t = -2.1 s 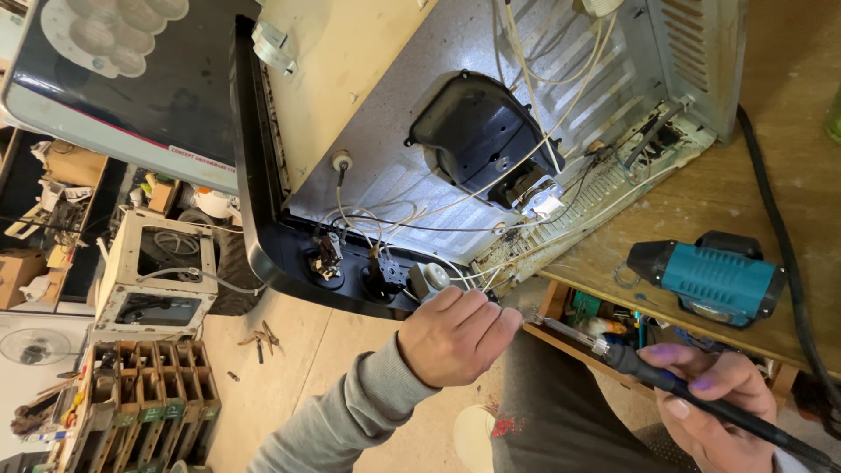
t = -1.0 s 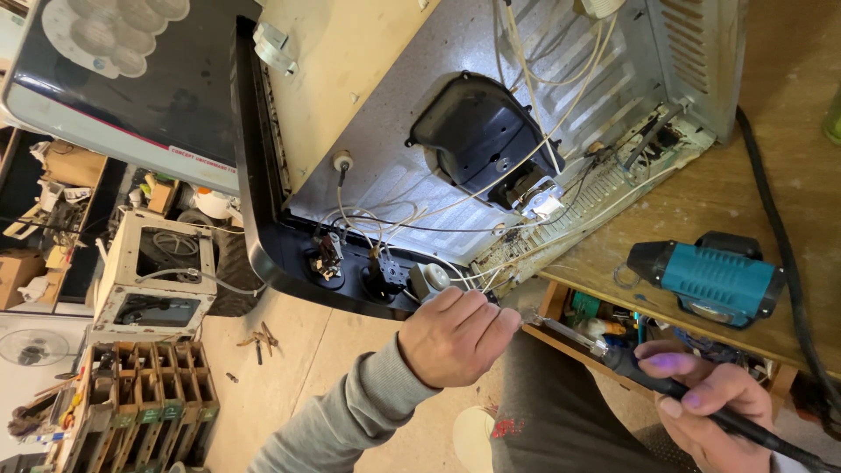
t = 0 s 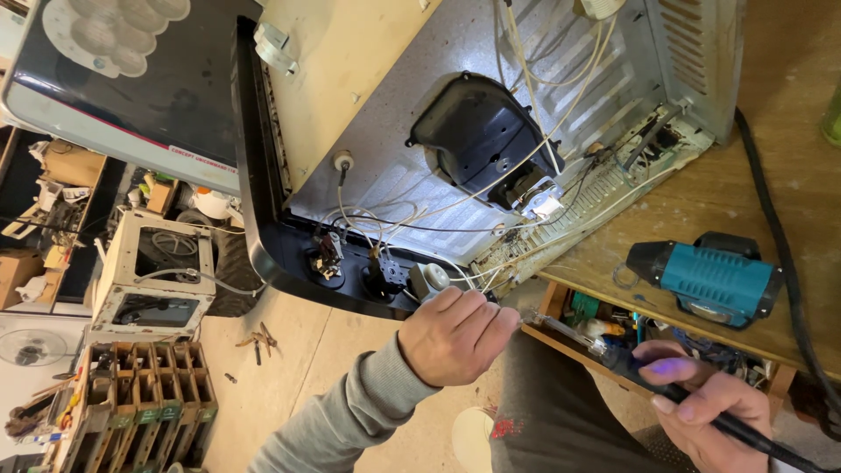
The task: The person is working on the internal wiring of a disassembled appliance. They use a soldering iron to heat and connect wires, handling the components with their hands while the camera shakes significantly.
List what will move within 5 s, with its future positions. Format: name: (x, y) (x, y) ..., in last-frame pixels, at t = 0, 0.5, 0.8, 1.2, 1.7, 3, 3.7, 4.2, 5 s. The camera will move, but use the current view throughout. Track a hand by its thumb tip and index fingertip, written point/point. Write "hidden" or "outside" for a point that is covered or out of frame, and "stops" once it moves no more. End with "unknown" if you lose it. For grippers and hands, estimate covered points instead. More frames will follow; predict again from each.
black soldering iron: (661, 385) (661, 387) (661, 387) (660, 385) (659, 383) (655, 377) (653, 375) stops
left hand: (503, 326)/(504, 316) (505, 323)/(506, 311) (502, 325)/(505, 313) (502, 327)/(506, 313) (500, 327)/(503, 315) (502, 322)/(502, 312) (504, 318)/(500, 309) (503, 316)/(501, 308) (503, 316)/(508, 297)
right hand: (660, 405)/(687, 415) (658, 403)/(684, 419) (660, 402)/(684, 419) (655, 399)/(685, 416) (656, 396)/(685, 411) (659, 394)/(688, 404) (654, 392)/(684, 404) (651, 389)/(682, 400) (650, 383)/(679, 392)

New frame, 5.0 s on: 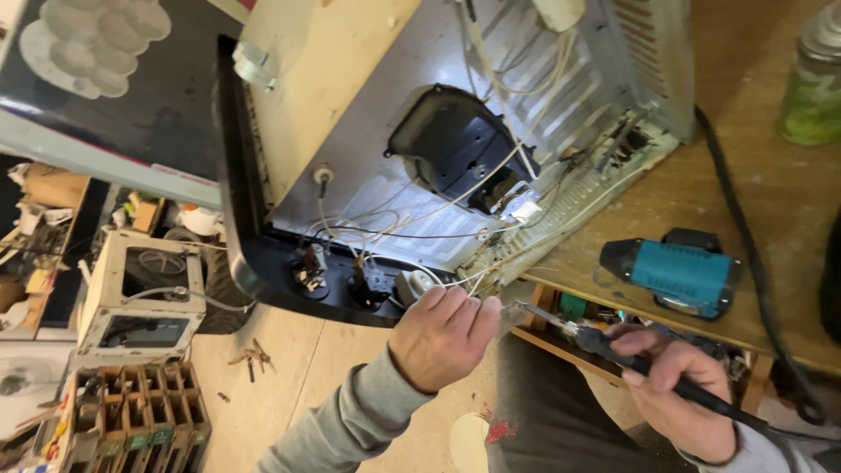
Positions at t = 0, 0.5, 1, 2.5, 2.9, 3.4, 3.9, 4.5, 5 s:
left hand: (486, 319)/(490, 299) (489, 314)/(487, 308) (489, 315)/(485, 309) (488, 312)/(482, 313) stops
right hand: (633, 377)/(660, 385) (633, 377)/(660, 383) (633, 376)/(660, 381) (633, 372)/(661, 374) (633, 366)/(658, 366) stops

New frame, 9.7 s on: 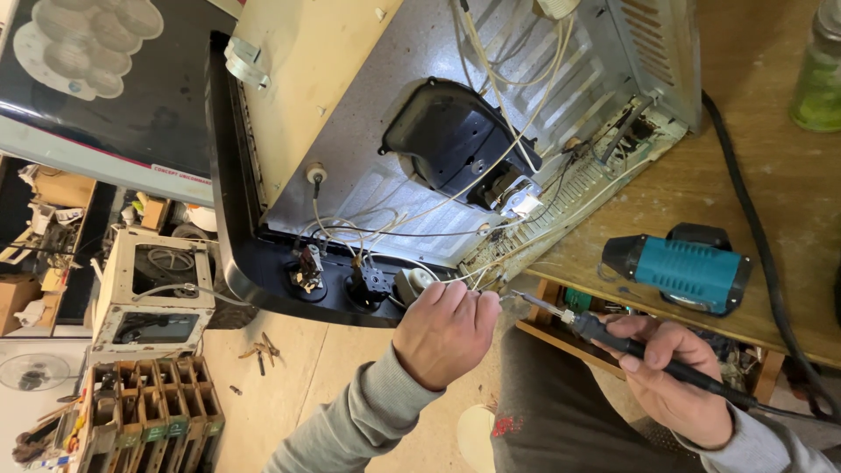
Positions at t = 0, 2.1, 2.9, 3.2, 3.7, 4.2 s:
black soldering iron: (626, 346) (629, 385) (627, 378) (610, 341) (614, 340) (590, 312)
thin white wire: (477, 280) (467, 261) (468, 261) (466, 260) (467, 260) (472, 254)
left hand: (486, 303)/(475, 317) (487, 274)/(479, 270) (486, 275)/(478, 271) (484, 279)/(477, 268) (486, 276)/(476, 267) (473, 271)/(466, 276)
right hand: (634, 364)/(658, 364) (662, 364)/(641, 362) (654, 378)/(633, 358) (632, 371)/(652, 361) (622, 352)/(645, 354) (585, 333)/(596, 344)

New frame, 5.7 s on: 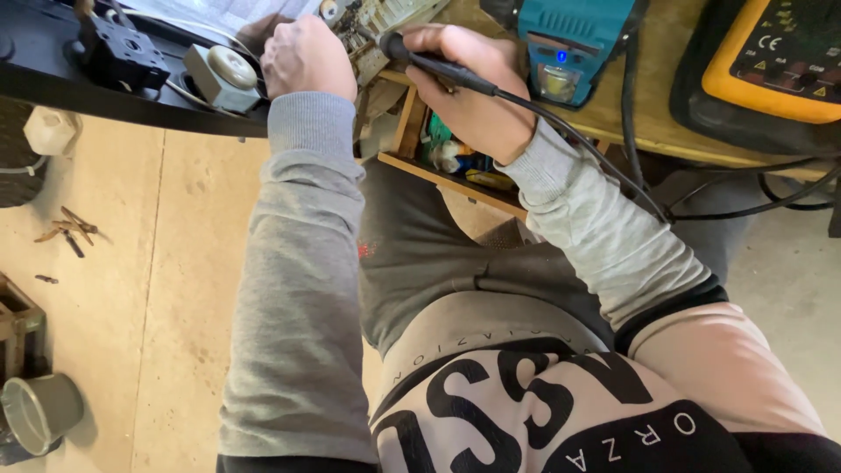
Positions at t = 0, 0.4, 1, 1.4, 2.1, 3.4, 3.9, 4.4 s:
thin white wire: hidden hidden hidden hidden hidden (228, 45) (238, 51) (246, 56)
left hand: (309, 28)/(314, 46) (313, 25)/(318, 44) (317, 31)/(321, 48) (328, 45)/(319, 48) (313, 27)/(317, 40) (326, 29)/(329, 46) (324, 32)/(326, 31) (330, 43)/(333, 57)

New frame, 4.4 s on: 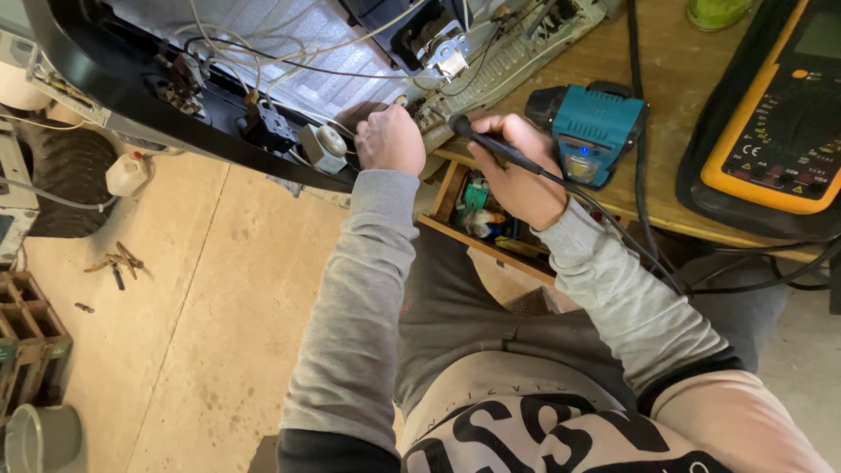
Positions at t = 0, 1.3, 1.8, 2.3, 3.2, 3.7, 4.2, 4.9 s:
left hand: (400, 119)/(399, 130) (401, 117)/(398, 118) (403, 117)/(400, 112) (403, 125)/(399, 111) (410, 127)/(401, 120) (410, 123)/(411, 123) stops

